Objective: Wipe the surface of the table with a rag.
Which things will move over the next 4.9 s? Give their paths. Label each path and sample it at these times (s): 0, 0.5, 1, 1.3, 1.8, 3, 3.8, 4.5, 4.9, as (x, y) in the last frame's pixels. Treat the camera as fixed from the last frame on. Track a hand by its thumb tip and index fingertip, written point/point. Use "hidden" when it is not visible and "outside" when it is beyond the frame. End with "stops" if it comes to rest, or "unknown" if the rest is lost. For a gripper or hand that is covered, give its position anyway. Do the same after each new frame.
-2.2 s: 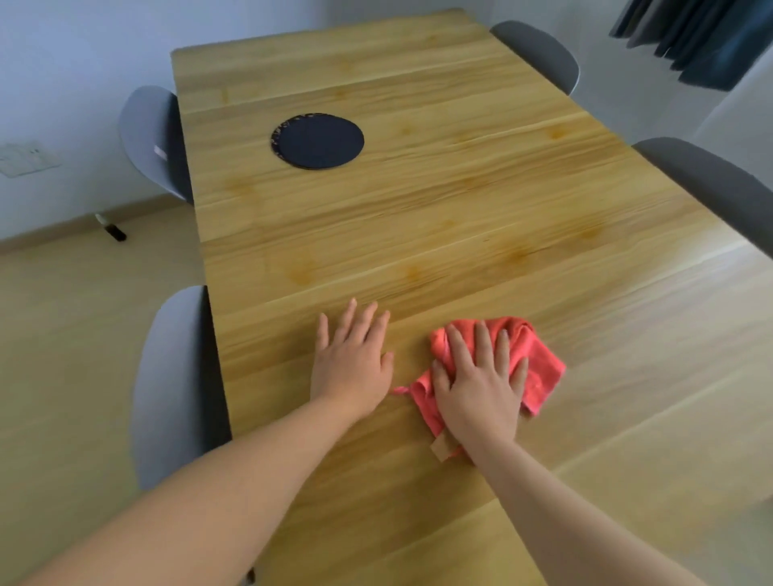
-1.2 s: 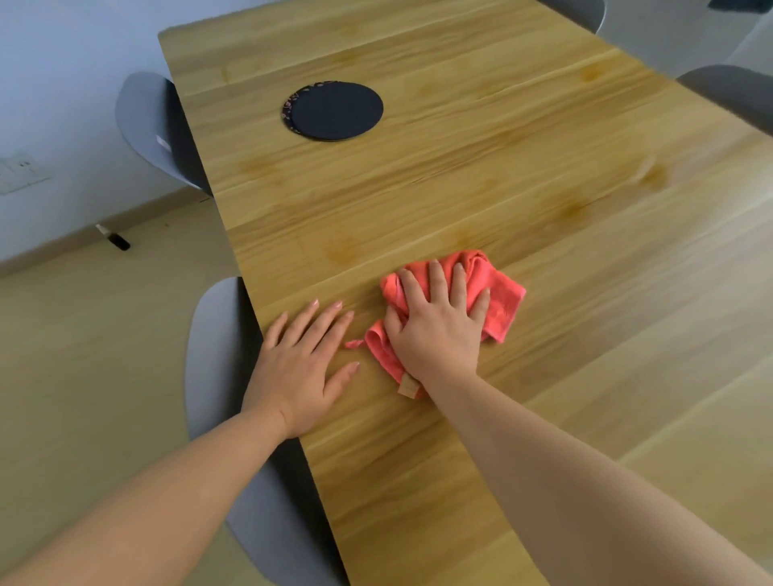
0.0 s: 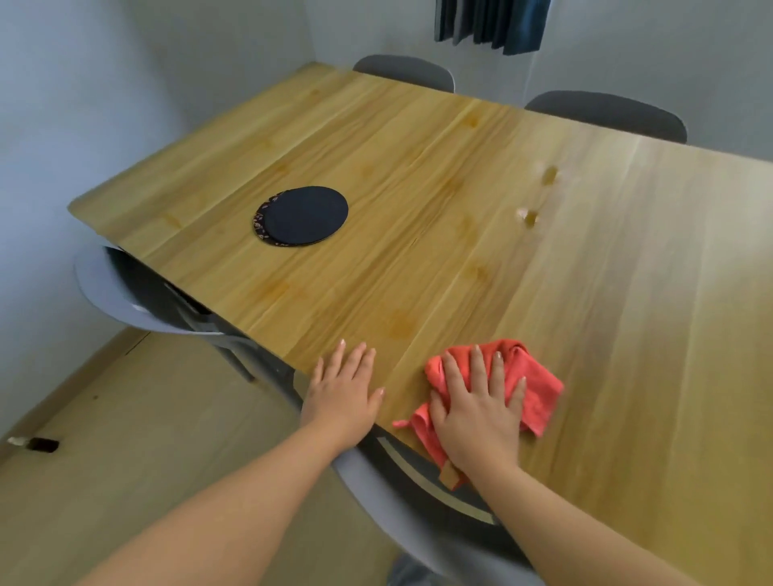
coral red rag: (483, 399) (446, 360) (359, 342) (449, 351) (440, 350) (311, 290) (313, 305) (362, 267) (415, 284)
left hand: (382, 380)/(371, 338) (361, 337)/(355, 289) (313, 335)/(326, 269) (303, 340)/(329, 271) (289, 335)/(331, 271) (339, 285)/(356, 256) (338, 301)/(364, 278) (397, 258)/(417, 238) (446, 278)/(469, 269)
right hand: (435, 384)/(447, 344) (401, 342)/(419, 309) (319, 332)/(340, 307) (421, 312)/(456, 294) (409, 313)/(448, 296) (414, 334)/(451, 313) (404, 317)/(447, 310) (492, 327)/(528, 321) (537, 311)/(554, 296)

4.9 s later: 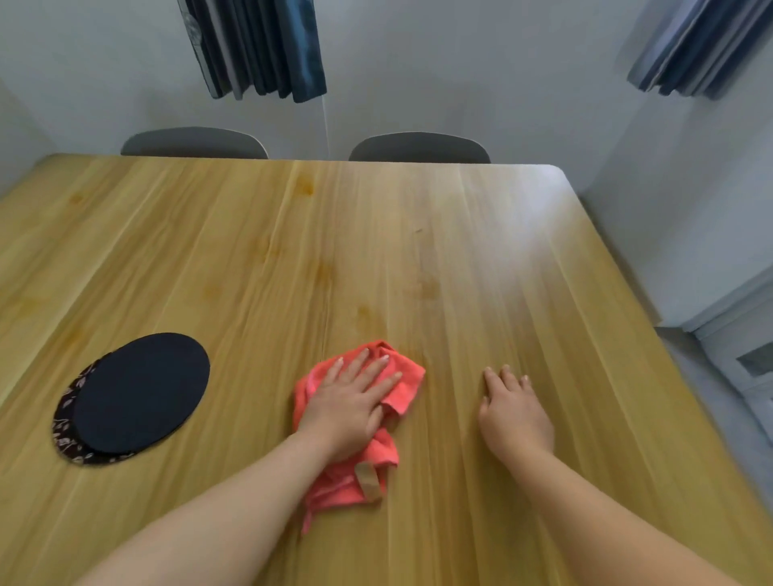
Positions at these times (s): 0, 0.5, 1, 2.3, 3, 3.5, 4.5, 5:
coral red rag: (354, 420) (351, 375) (351, 361) (370, 305) (380, 317) (372, 385) (212, 507) (106, 552)
left hand: (387, 399)/(400, 369) (376, 347)/(380, 315) (382, 327)/(381, 300) (395, 283)/(395, 260) (413, 308)/(417, 281) (403, 383)/(416, 352) (232, 518)/(279, 462) (136, 554)/(178, 491)
right hand: (489, 388)/(490, 359) (503, 391)/(493, 356) (477, 348)/(478, 322) (522, 325)/(509, 303) (462, 318)/(463, 294) (460, 346)/(462, 322) (325, 453)/(333, 414) (228, 493)/(241, 448)

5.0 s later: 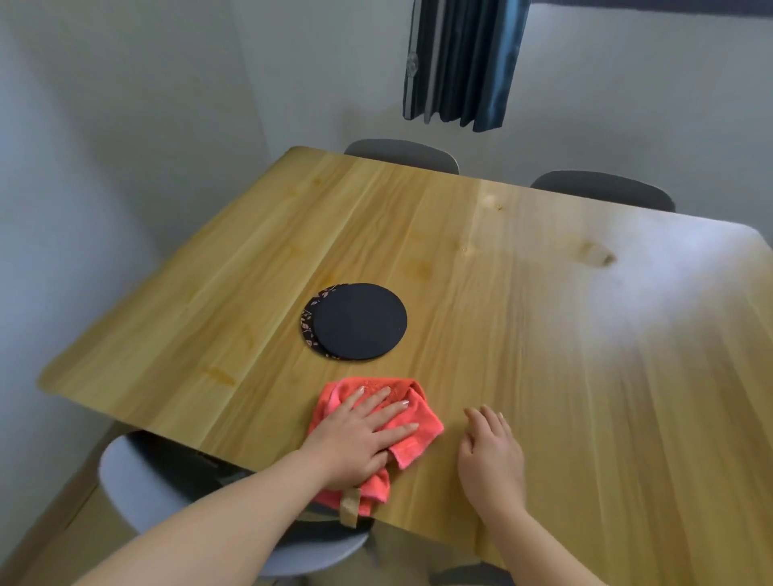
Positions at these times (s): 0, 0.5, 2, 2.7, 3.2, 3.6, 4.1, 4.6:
coral red rag: (370, 439) (182, 377) (310, 429) (359, 455) (214, 399) (142, 372) (169, 342) (173, 317)
left hand: (395, 446)/(418, 413) (211, 366)/(234, 337) (355, 437)/(386, 415) (259, 378)/(279, 349) (121, 334)/(141, 310) (112, 325)/(128, 298) (128, 290)/(144, 273) (161, 250)/(186, 236)
right hand: (466, 425)/(467, 396) (340, 401)/(356, 377) (453, 484)/(466, 448) (328, 404)/(392, 389) (190, 368)/(232, 345) (103, 352)/(147, 329) (142, 316)/(172, 314) (177, 282)/(222, 286)

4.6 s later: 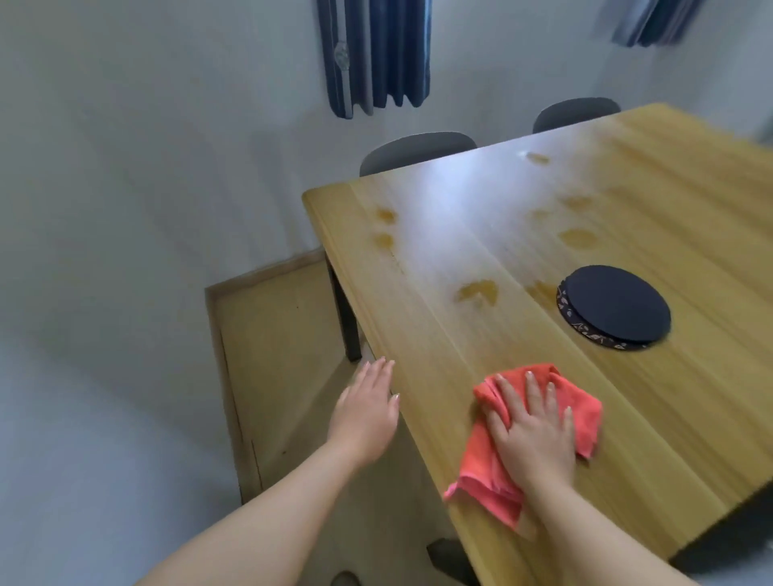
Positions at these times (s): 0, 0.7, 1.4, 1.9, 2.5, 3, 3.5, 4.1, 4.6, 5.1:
coral red rag: (527, 435) (538, 397) (573, 403) (527, 351) (453, 289) (449, 306) (451, 336) (548, 476) (503, 415) (435, 321)
left hand: (396, 387)/(390, 352) (437, 314)/(433, 282) (437, 311)/(449, 266) (414, 310)/(447, 262) (406, 305)/(445, 257) (406, 305)/(444, 258) (416, 321)/(458, 279) (474, 332)/(493, 327) (426, 275)/(446, 271) (354, 233)/(378, 194)
right hand: (490, 398)/(508, 368) (502, 359)/(518, 346) (555, 354)/(596, 350) (509, 312)/(545, 306) (429, 259)/(450, 262) (433, 285)/(453, 281) (439, 311)/(464, 300) (553, 441)/(602, 445) (503, 374)/(545, 379) (435, 290)/(468, 293)

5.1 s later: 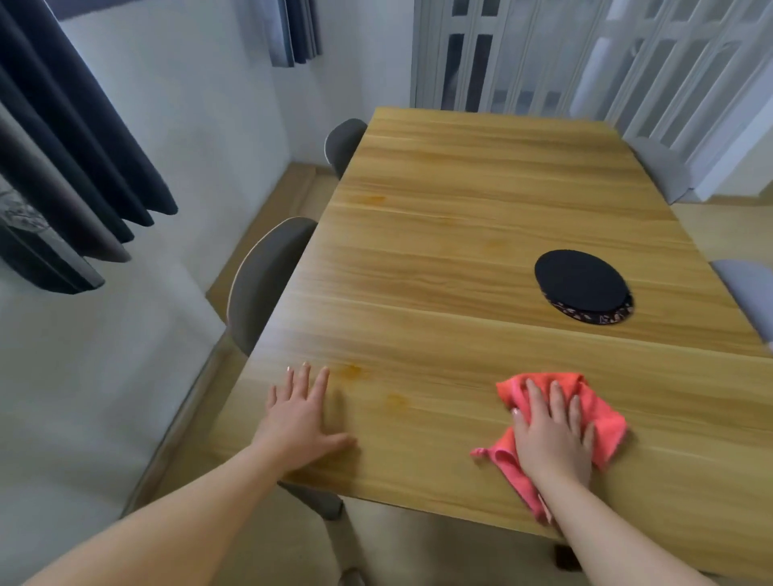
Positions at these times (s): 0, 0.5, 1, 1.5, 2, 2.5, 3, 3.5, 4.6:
coral red rag: (556, 433) (479, 386) (439, 374) (366, 376) (319, 413) (323, 427) (528, 449) (435, 406) (378, 349)
left hand: (356, 430)/(320, 357) (320, 437)/(313, 359) (316, 444)/(312, 358) (293, 448)/(296, 355) (273, 446)/(293, 357) (273, 394)/(284, 362) (325, 401)/(319, 376) (301, 347)/(313, 327) (327, 271)/(352, 257)
right hand: (516, 403)/(532, 374) (443, 365)/(458, 338) (400, 362)/(413, 332) (334, 388)/(329, 355) (292, 442)/(282, 420) (299, 445)/(289, 415) (487, 416)/(509, 386) (403, 371)/(423, 345) (348, 329)/(378, 328)

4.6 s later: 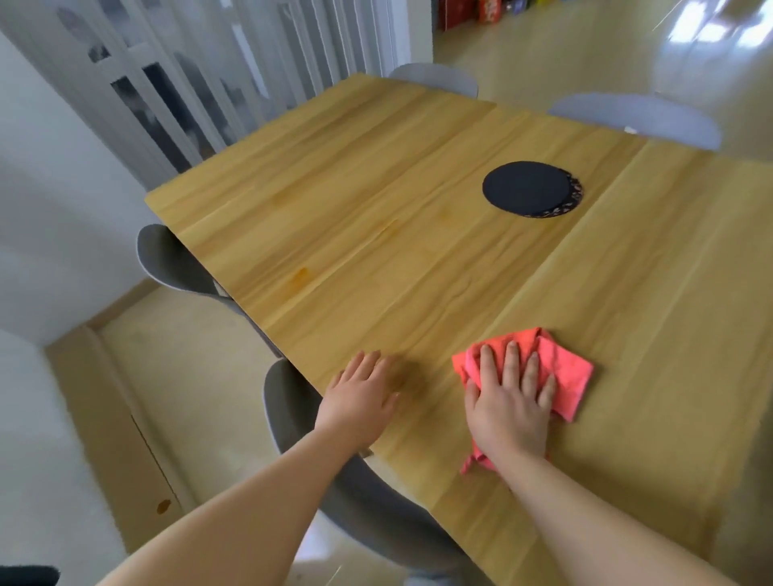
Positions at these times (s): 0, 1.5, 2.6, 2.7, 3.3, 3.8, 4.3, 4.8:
coral red rag: (519, 387) (489, 456) (390, 362) (362, 352) (386, 351) (380, 343) (449, 339) (441, 309)
left hand: (398, 381)/(391, 343) (400, 356)/(423, 331) (319, 334)/(369, 286) (317, 334)/(370, 287) (318, 333)/(371, 286) (329, 321)/(374, 281) (370, 310)/(412, 251) (373, 308)/(415, 252)
right hand: (468, 404)/(486, 372) (452, 404)/(496, 399) (365, 339)/(396, 326) (343, 340)/(370, 325) (370, 329)/(393, 309) (362, 316)/(401, 302) (431, 312)/(460, 300) (417, 297)/(430, 290)

